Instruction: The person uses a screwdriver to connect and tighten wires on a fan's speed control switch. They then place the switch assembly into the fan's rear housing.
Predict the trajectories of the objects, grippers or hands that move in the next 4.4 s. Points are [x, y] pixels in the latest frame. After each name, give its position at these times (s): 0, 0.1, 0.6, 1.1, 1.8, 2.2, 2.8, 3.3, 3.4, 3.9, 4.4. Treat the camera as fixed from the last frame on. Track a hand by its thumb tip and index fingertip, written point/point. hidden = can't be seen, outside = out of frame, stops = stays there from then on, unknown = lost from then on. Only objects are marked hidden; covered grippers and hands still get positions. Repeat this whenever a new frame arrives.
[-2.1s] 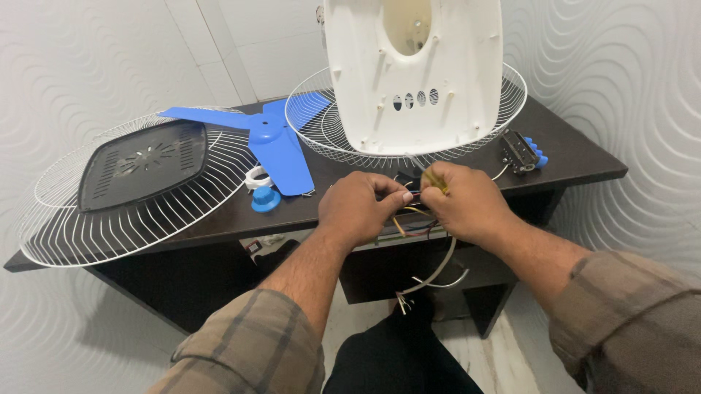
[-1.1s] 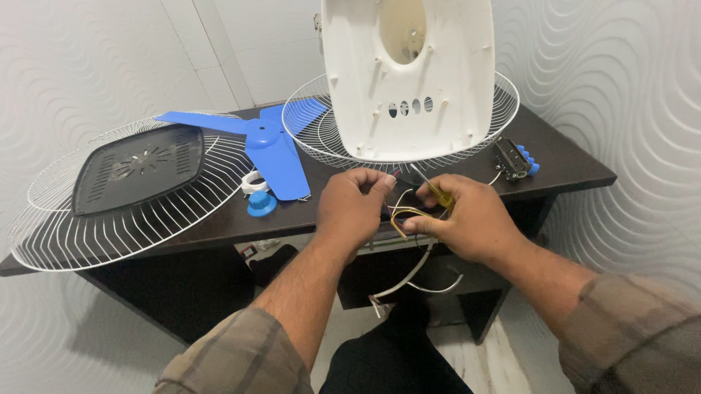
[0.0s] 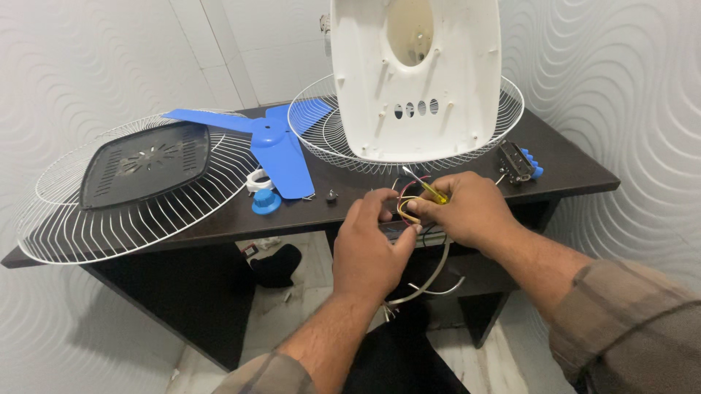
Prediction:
yellow-handled screwdriver: [429, 189] [428, 191] [430, 190] [471, 189] [451, 198] [438, 188] [442, 174] [457, 168] [456, 168] [449, 170] [450, 176]
small black capacitor: [414, 185] [414, 185] [414, 185] [414, 185] [414, 185] [414, 185] [430, 187] [425, 182] [424, 183] [423, 189] [418, 188]
grey cable with coloured wires: [446, 247] [446, 248] [444, 248] [447, 247] [447, 248] [447, 249] [442, 253] [454, 252] [450, 253] [442, 258] [431, 261]
left hand: [413, 230]/[395, 201] [415, 226]/[404, 209] [387, 197]/[380, 200] [393, 201]/[382, 207] [390, 201]/[381, 206] [388, 200]/[381, 201] [399, 210]/[401, 204] [426, 244]/[401, 210] [425, 248]/[393, 211] [414, 210]/[417, 177] [410, 203]/[405, 190]
right hand: [410, 209]/[422, 210] [410, 211]/[423, 212] [424, 225]/[424, 207] [452, 205]/[460, 193] [450, 212]/[452, 208] [428, 202]/[437, 171] [438, 188]/[430, 183] [437, 185]/[434, 184] [440, 183]/[435, 186] [438, 185]/[429, 188] [429, 180]/[422, 192]

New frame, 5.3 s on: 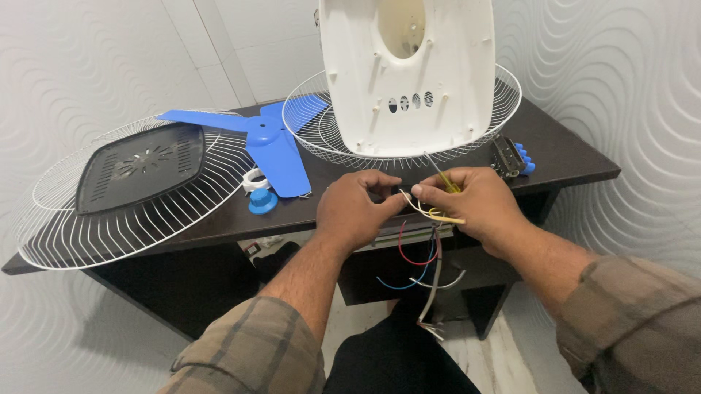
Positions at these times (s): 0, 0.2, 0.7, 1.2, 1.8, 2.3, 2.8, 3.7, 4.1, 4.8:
yellow-handled screwdriver: [445, 178] [444, 178] [443, 182] [442, 183] [432, 178] [430, 177] [425, 176] [420, 173] [420, 173] [430, 167]
small black capacitor: [404, 190] [408, 190] [411, 190] [412, 191] [409, 190] [402, 187] [409, 191] [407, 191] [408, 191] [404, 175]
left hand: [407, 200]/[395, 189] [409, 206]/[399, 189] [406, 200]/[397, 189] [407, 202]/[397, 190] [409, 202]/[400, 191] [408, 199]/[399, 191] [407, 201]/[399, 193] [408, 200]/[399, 193] [407, 202]/[400, 195] [397, 203]/[390, 164]
right hand: [418, 191]/[420, 196] [420, 193]/[422, 193] [423, 197]/[421, 190] [422, 199]/[419, 190] [419, 185]/[422, 200] [411, 185]/[422, 203] [427, 188]/[431, 202] [420, 182]/[424, 200] [422, 183]/[428, 203] [412, 183]/[407, 173]

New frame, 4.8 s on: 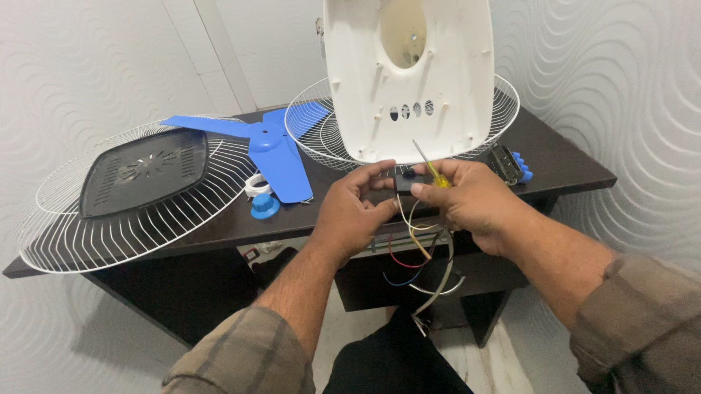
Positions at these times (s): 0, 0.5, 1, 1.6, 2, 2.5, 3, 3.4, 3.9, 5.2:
yellow-handled screwdriver: [433, 172] [444, 126] [426, 175] [446, 147] [439, 131] [427, 136] [452, 144] [535, 141] [537, 138] [466, 104]
speed switch with blue buttons: [509, 165] [509, 165] [509, 165] [509, 165] hidden hidden hidden [487, 170] [491, 172] [432, 136]
small black capacitor: [406, 180] [414, 135] [387, 107] [404, 147] [403, 133] [399, 129] [383, 115] [383, 119] [384, 117] [377, 75]
grey cable with coloured wires: [450, 256] [433, 248] [439, 237] [467, 232] [453, 220] [428, 220] [419, 214] [422, 213] [423, 213] [419, 183]
left hand: [399, 208]/[393, 169] [419, 185]/[424, 200] [381, 145]/[393, 144] [396, 161]/[389, 145] [395, 136]/[389, 136] [382, 134]/[376, 126] [365, 126]/[359, 120] [367, 130]/[360, 123] [369, 127]/[361, 120] [357, 86]/[354, 84]
right hand: [415, 188]/[410, 178] [417, 137]/[423, 133] [406, 194]/[401, 188] [419, 156]/[414, 155] [416, 145]/[413, 147] [405, 155]/[410, 152] [420, 152]/[446, 131] [500, 144]/[518, 166] [486, 161]/[526, 160] [428, 148]/[446, 120]

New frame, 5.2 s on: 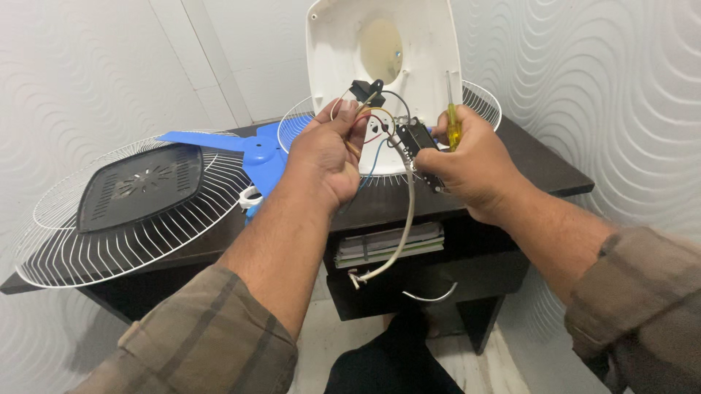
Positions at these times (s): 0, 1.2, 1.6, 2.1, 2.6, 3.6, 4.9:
yellow-handled screwdriver: [452, 118] [451, 66] [466, 61] [450, 63] [446, 69] [437, 66] [435, 66]
speed switch with blue buttons: [419, 149] [421, 98] [431, 88] [414, 90] [412, 99] [405, 100] [402, 98]
small black capacitor: [367, 93] [376, 48] [396, 67] stops
grey cable with coloured wires: [412, 194] [412, 174] [422, 183] [417, 186] [420, 184] [413, 178] [412, 172]
left hand: [349, 104]/[347, 101] [367, 40]/[359, 26] [348, 66]/[352, 90] [385, 63]/[381, 41] [345, 100]/[327, 79] [368, 128]/[356, 86] [384, 124]/[385, 64]
right hand: [418, 160]/[434, 133] [415, 88]/[427, 69] [427, 74]/[439, 71] [408, 75]/[427, 67] [405, 86]/[424, 75] [402, 86]/[433, 60] [398, 92]/[419, 61]

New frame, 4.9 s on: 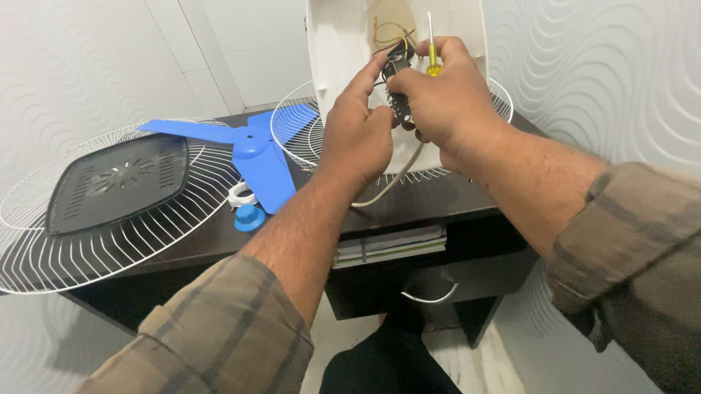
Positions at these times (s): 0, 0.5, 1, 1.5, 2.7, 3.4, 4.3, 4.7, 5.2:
yellow-handled screwdriver: [433, 57] [421, 52] [423, 62] [428, 64] [439, 46] [461, 55] [464, 63] [475, 62] [475, 62]
speed switch with blue buttons: [399, 88] [402, 96] [401, 105] [400, 96] [386, 106] [372, 91] [379, 85] [397, 75] [398, 69]
grey cable with coloured wires: [407, 164] [405, 160] [407, 159] [408, 157] [415, 157] [417, 155] [419, 156] [421, 154] [425, 154]
left hand: [380, 115]/[382, 54] [387, 111]/[368, 49] [420, 127]/[385, 89] [392, 114]/[385, 89] [349, 105]/[376, 91] [335, 101]/[361, 97] [341, 85]/[373, 92] [357, 86]/[381, 86] [388, 100]/[357, 69]
right hand: [395, 83]/[416, 51] [393, 79]/[397, 60] [394, 84]/[407, 50] [416, 73]/[413, 45] [424, 51]/[416, 63] [437, 54]/[433, 66] [408, 73]/[445, 67] [419, 69]/[454, 70] [419, 65]/[455, 67]

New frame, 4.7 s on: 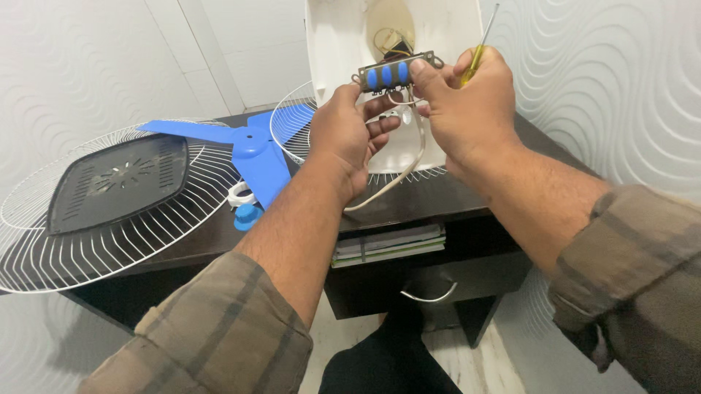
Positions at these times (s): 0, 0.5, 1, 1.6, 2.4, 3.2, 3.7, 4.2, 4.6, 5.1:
yellow-handled screwdriver: [474, 60] [474, 60] [474, 59] [474, 62] [456, 77] [447, 178] hidden hidden hidden hidden
speed switch with blue buttons: [395, 73] [396, 67] [396, 67] [397, 77] [379, 93] [378, 108] [383, 115] [378, 118] [386, 125] [384, 128]
grey cable with coloured wires: [419, 153] [424, 153] [421, 152] [422, 154] [419, 159] [412, 168] [412, 176] [412, 178] stops
left hand: [355, 84]/[379, 85] [387, 98]/[355, 68] [404, 116]/[362, 61] [399, 129]/[366, 61] [357, 87]/[374, 105] [360, 100]/[367, 114] [379, 111]/[373, 113] [371, 108]/[369, 110] [366, 112]/[374, 118] [370, 111]/[376, 119]
right hand: [418, 67]/[452, 68] [418, 64]/[453, 65] [414, 64]/[453, 67] [414, 69]/[452, 67] [404, 94]/[438, 89] [418, 119]/[408, 132] [403, 87]/[415, 130] [397, 89]/[406, 134] [411, 81]/[418, 128] [400, 87]/[411, 140]

